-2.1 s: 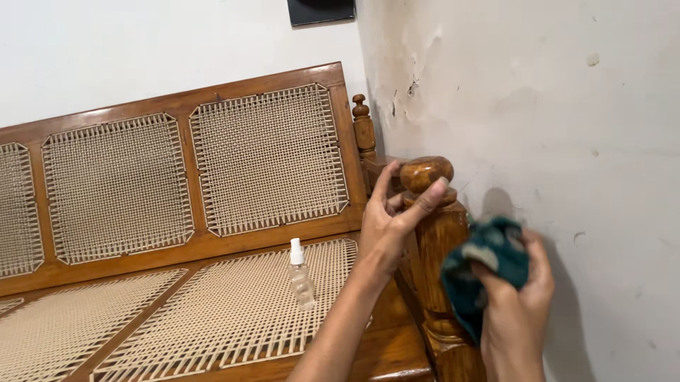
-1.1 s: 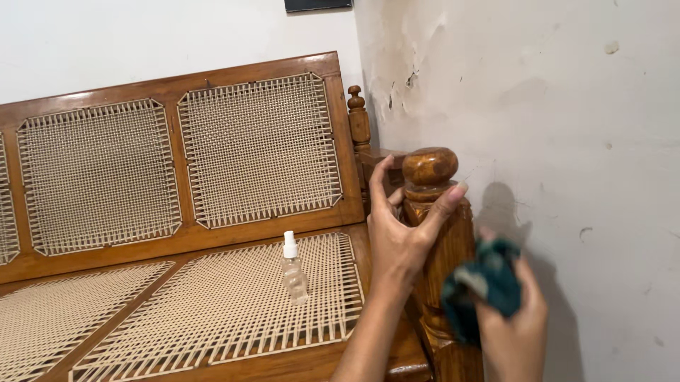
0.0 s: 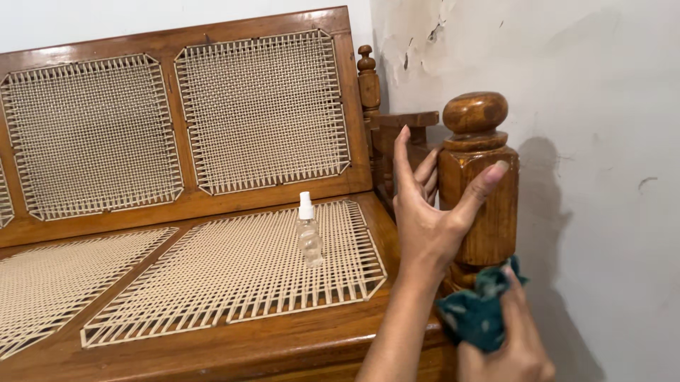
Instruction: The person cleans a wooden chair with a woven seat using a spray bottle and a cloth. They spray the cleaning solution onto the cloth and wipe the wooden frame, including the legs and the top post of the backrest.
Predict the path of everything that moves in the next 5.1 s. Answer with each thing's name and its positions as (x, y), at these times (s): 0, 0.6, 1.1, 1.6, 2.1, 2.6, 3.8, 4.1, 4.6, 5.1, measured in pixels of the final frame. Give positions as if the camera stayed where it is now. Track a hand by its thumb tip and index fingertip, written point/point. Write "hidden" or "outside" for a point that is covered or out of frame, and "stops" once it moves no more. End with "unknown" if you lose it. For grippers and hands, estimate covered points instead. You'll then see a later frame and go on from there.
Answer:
dark green patterned cloth: (480, 308) (490, 313) (509, 236) (460, 118) (477, 145) (400, 84) (289, 239) (291, 241) (286, 231) (285, 227)
small clear spray bottle: (309, 232) (309, 232) (309, 232) (309, 232) (309, 232) (309, 232) (306, 213) (308, 212) (302, 219) (317, 216)
left hand: (502, 173)/(403, 128) (501, 175)/(401, 124) (411, 152)/(390, 122) (378, 136)/(389, 124) (403, 108)/(389, 101) (371, 121)/(377, 112) (280, 223)/(271, 234) (286, 230)/(281, 229) (291, 248)/(281, 220) (285, 238)/(267, 197)
right hand: (480, 322)/(510, 285) (504, 322)/(523, 284) (505, 243)/(528, 195) (434, 132)/(458, 81) (448, 113)/(436, 97) (392, 90)/(375, 19) (297, 222)/(317, 166) (289, 221)/(297, 172) (287, 235)/(277, 187) (300, 224)/(295, 186)

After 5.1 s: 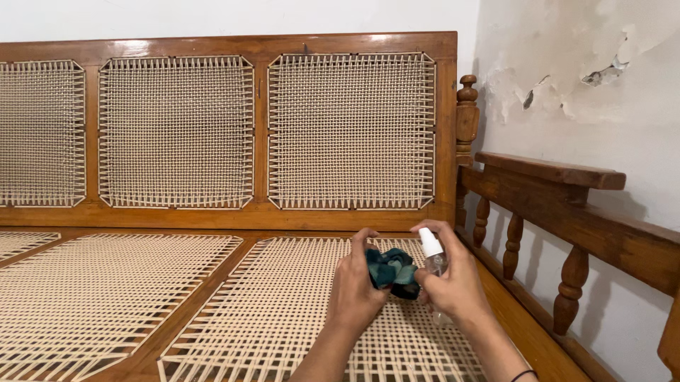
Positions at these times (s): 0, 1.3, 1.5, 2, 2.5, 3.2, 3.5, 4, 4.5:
dark green patterned cloth: (391, 272) (400, 276) (399, 276) (372, 251) (441, 227) (538, 165) (660, 198) (675, 223) (658, 203)
small clear spray bottle: (436, 267) (446, 268) (451, 271) (407, 278) (404, 285) stops
left hand: (389, 285)/(374, 233) (392, 293)/(380, 234) (392, 290)/(376, 231) (382, 268)/(345, 226) (451, 240)/(419, 217) (529, 148)/(524, 141) (667, 181)/(679, 170) outside (670, 244)/outside
right hand: (419, 275)/(416, 228) (423, 272)/(431, 221) (426, 262)/(441, 226) (412, 259)/(458, 215) (479, 252)/(486, 223) (590, 139)/(595, 126) outside outside outside

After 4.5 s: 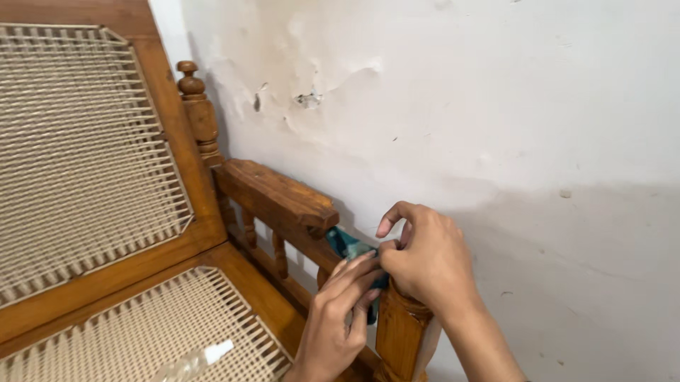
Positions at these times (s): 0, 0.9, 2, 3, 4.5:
dark green patterned cloth: (356, 257) (342, 273) (348, 284) (320, 269) (299, 218)
left hand: (366, 292)/(380, 266) (354, 269)/(355, 253) (362, 286)/(369, 271) (333, 260)/(328, 253) (283, 185)/(286, 185)
right hand: (396, 249)/(388, 236) (388, 255)/(384, 243) (390, 250)/(383, 242) (389, 252)/(383, 245) (292, 225)/(310, 195)

